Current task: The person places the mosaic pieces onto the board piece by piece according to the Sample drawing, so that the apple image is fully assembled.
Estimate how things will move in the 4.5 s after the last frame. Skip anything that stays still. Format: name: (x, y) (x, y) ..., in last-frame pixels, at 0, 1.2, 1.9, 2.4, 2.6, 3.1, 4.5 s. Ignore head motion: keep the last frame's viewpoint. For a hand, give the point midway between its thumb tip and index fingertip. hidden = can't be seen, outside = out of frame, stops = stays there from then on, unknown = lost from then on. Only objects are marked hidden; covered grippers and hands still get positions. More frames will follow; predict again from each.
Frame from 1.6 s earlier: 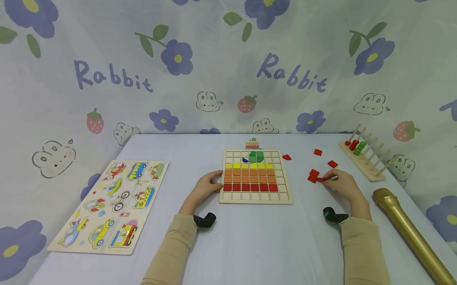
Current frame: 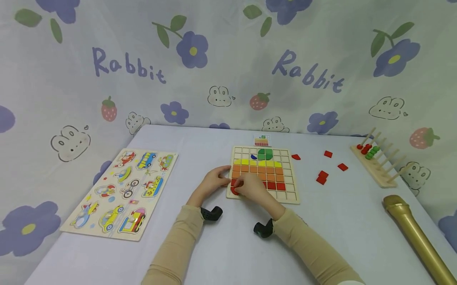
red square mosaic tile: (323, 174) (323, 174) (307, 169) (250, 185) (244, 190) stops
right hand: (230, 191) (324, 171) (306, 169) (249, 184) (242, 190) (242, 190) (313, 178)

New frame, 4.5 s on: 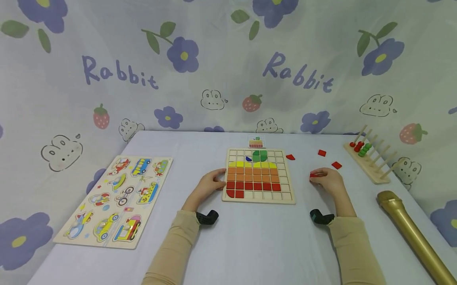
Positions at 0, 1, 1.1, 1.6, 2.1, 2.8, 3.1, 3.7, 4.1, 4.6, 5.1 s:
red square mosaic tile: (316, 175) (249, 194) stops
red square mosaic tile: (322, 153) (322, 153) (322, 153) (322, 153) (321, 153) (320, 157) (301, 156) (260, 189) (258, 194) stops
right hand: (308, 177) (246, 194) (245, 195) (256, 184) (319, 159) (319, 158) (301, 156) (259, 187) (255, 194) (272, 178) (338, 164)

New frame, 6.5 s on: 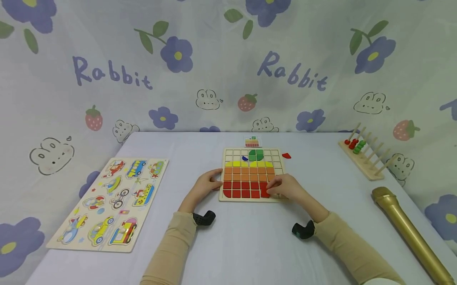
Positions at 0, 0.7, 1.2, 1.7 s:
red quarter-circle mosaic tile: (286, 156) (286, 156) (287, 159) (277, 186)
right hand: (264, 192) (282, 162) (287, 161) (274, 184)

